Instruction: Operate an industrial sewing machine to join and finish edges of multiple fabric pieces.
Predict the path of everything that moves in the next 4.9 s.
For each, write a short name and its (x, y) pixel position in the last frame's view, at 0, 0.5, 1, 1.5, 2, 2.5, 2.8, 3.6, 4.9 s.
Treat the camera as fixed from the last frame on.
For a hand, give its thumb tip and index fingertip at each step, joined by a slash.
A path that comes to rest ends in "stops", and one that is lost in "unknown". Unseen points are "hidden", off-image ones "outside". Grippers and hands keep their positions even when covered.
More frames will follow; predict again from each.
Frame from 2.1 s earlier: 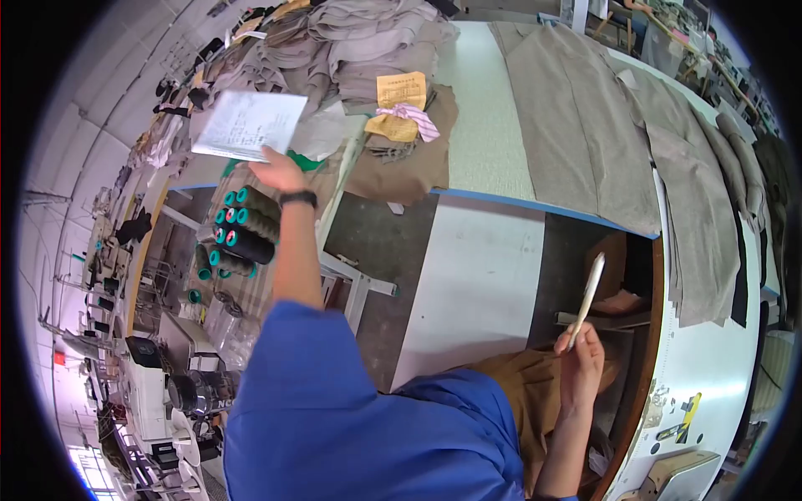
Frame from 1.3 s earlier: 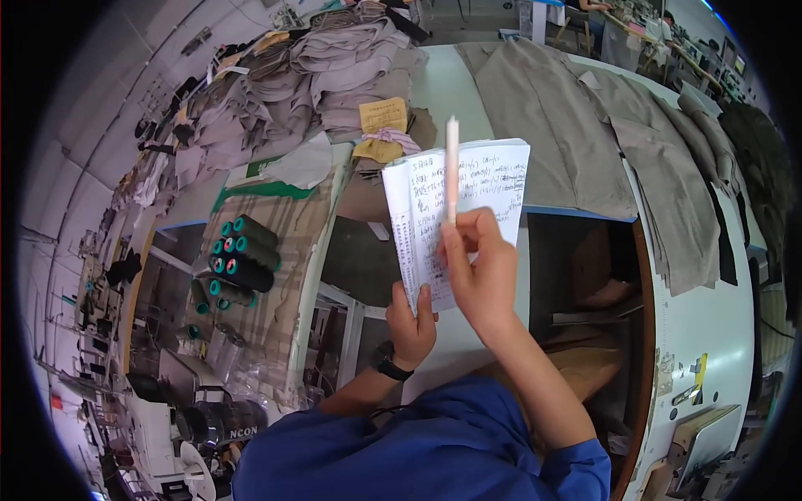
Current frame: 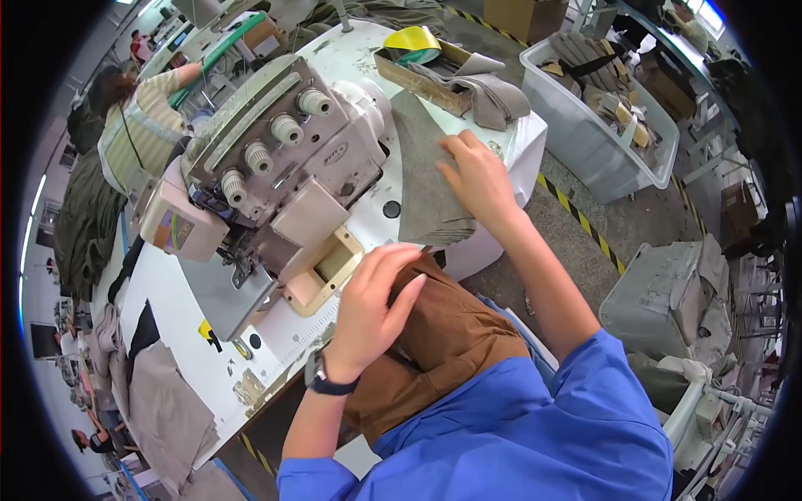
narrow gray fabric strip: (426, 169) (401, 218) (259, 347) (273, 333) (322, 306) (306, 317) (295, 309) (295, 309) hidden
large gray fabric panel: (169, 407) (169, 407) (169, 407) (169, 407) (169, 407) (169, 407) (165, 406) (219, 433) (218, 375)
left hand: (419, 275)/(418, 253) (411, 256)/(428, 249) (235, 309)/(226, 306) (288, 328)/(267, 298) (261, 406)/(226, 398) (237, 473)/(222, 472) (189, 417)/(186, 414) (88, 386)/(76, 373) (253, 288)/(246, 279)
right hand: (444, 164)/(447, 156) (432, 324)/(430, 315) (280, 334)/(286, 327) (321, 372)/(313, 359) (371, 338)/(367, 331) (366, 355)/(365, 353) (371, 406)/(368, 401) (233, 459)/(237, 459) (310, 331)/(324, 342)

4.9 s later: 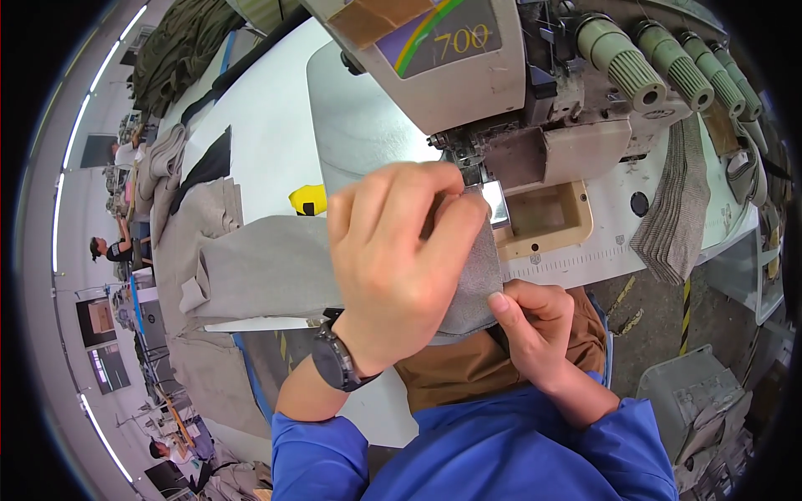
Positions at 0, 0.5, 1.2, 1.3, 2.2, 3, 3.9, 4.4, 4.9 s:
narrow gray fabric strip: hidden hidden hidden hidden (500, 255) (496, 247) hidden hidden (472, 266)
large gray fabric panel: (294, 266) (317, 268) (318, 260) (318, 258) (356, 271) (358, 265) (372, 244) (377, 248) (333, 233)
left hand: (456, 209)/(457, 191) (469, 252)/(475, 204) (457, 241)/(453, 188) (449, 271)/(436, 226) (440, 395)/(433, 367) (431, 393)/(449, 365) (469, 339)/(482, 323) (470, 355)/(497, 342) (429, 332)/(432, 279)
right hand: (487, 296)/(491, 315) (495, 282)/(499, 301) (500, 249)/(507, 285) (495, 246)/(498, 275) (487, 276)/(492, 281) (472, 293)/(462, 284) (483, 302)/(468, 282) (514, 339)/(492, 316) (485, 272)/(471, 236)

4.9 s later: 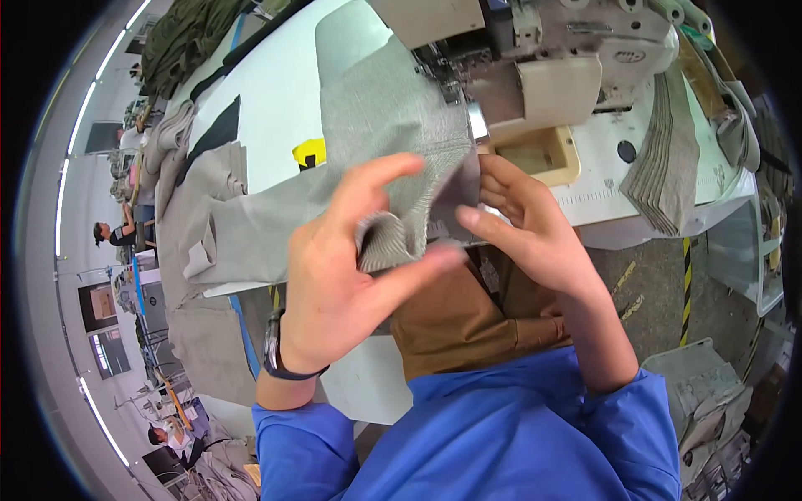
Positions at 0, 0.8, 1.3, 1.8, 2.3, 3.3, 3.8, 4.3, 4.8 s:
large gray fabric panel: (332, 182) (340, 146) (333, 153) (332, 149) (333, 142) (326, 140) (325, 136) (316, 139) (305, 138)
left hand: (415, 242)/(418, 186) (442, 196)/(457, 159) (441, 181)/(451, 148) (445, 182)/(459, 145) (433, 189)/(461, 158) (440, 179)/(463, 137) (438, 171)/(469, 134) (422, 166)/(463, 126) (410, 152)/(437, 117)
right hand: (474, 200)/(460, 167) (462, 203)/(463, 209) (464, 199)/(449, 183) (466, 196)/(454, 188) (469, 194)/(455, 186) (470, 174)/(453, 175) (490, 170)/(481, 157) (510, 173)/(483, 139) (525, 163)/(484, 125)

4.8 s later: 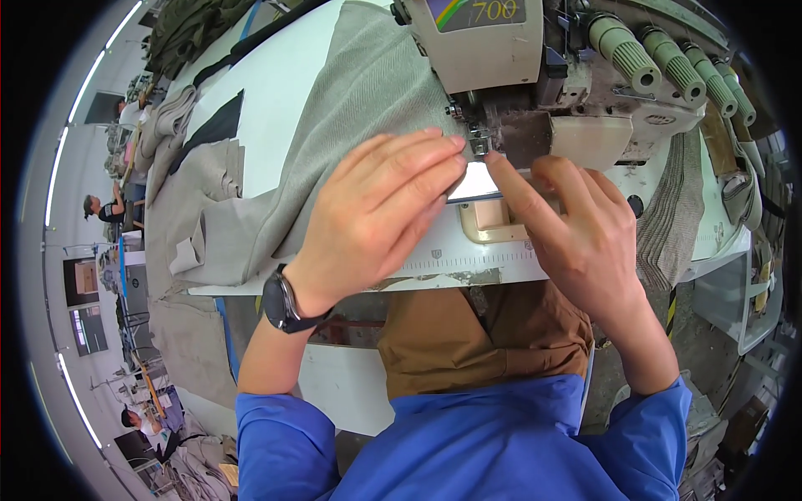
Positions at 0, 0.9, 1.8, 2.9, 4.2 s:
large gray fabric panel: (313, 163) (277, 236) (283, 236) (345, 290) (442, 390)
metal thread snips: hidden hidden (491, 164) (628, 446) (747, 354)
left hand: (424, 191)/(459, 160) (422, 211)/(380, 130) (400, 212)/(388, 171) (360, 305)/(341, 284) (166, 340)/(172, 331)
right hand: (537, 214)/(504, 174) (402, 267)/(390, 241) (487, 175)/(481, 137) (586, 440)/(594, 403) (735, 340)/(727, 346)

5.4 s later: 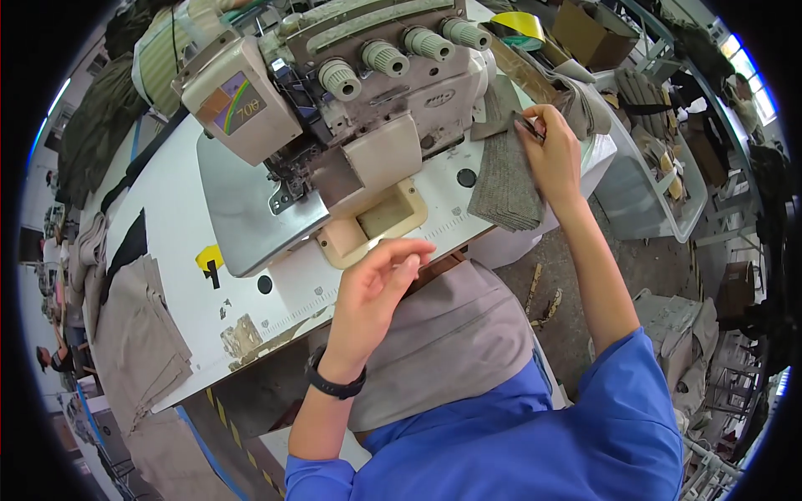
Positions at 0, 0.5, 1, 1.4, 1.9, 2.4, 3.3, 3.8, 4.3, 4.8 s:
metal thread snips: (530, 127) (474, 326) (345, 275) (400, 283) (496, 147) (492, 150) (484, 159) stops
narrow gray fabric strip: (506, 157) (400, 272) (278, 224) (327, 255) (308, 259) (308, 259) (301, 213) (290, 215) hidden hidden
large gray fabric panel: (138, 338) (138, 338) (138, 338) (138, 338) (132, 346) (135, 353) (182, 305) (183, 298) (183, 301) (199, 302)
stack of gray fabric strips: (505, 188) (505, 188) (505, 188) (505, 188) (549, 149) (535, 147) stops
left hand: (417, 265)/(431, 254) (399, 271)/(403, 269) (269, 238)/(258, 201) (318, 254)/(291, 204) (159, 350)/(154, 343) (157, 375)/(158, 369) (288, 277)/(283, 256) (287, 234)/(278, 233) (290, 226)/(282, 226) (314, 247)/(318, 215)
right hand: (524, 126)/(535, 121) (450, 295)/(439, 294) (305, 286)/(313, 261) (359, 291)/(367, 281) (494, 148)/(495, 126) (306, 377)/(260, 315) (315, 278)/(312, 282) (346, 291)/(364, 296) (356, 275)/(363, 294) (358, 266)/(364, 284)

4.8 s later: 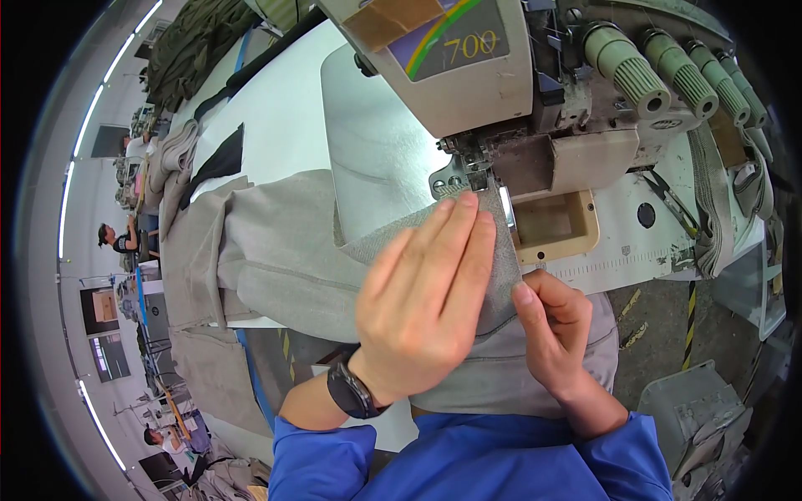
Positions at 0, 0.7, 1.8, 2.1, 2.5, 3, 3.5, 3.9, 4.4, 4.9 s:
large gray fabric panel: (294, 257) (275, 285) (341, 290) (336, 277) (341, 267) (327, 251) (312, 247) (307, 245) (336, 257) (358, 286)
left hand: (475, 255)/(497, 219) (465, 265)/(481, 214) (456, 370)/(459, 363) (456, 360)/(434, 359) (452, 341)/(425, 351) (459, 290)/(457, 294) (444, 265)/(478, 221) (440, 265)/(476, 221) (441, 321)/(470, 303) (453, 298)/(476, 285)
right hand: (513, 286)/(510, 305) (502, 258)/(500, 280) (471, 314)/(464, 305) (475, 309)/(462, 292) (476, 306)/(459, 289) (464, 299)/(461, 265) (474, 275)/(458, 255) (473, 269)/(459, 244) (483, 288)/(463, 258) (510, 301)/(474, 259)

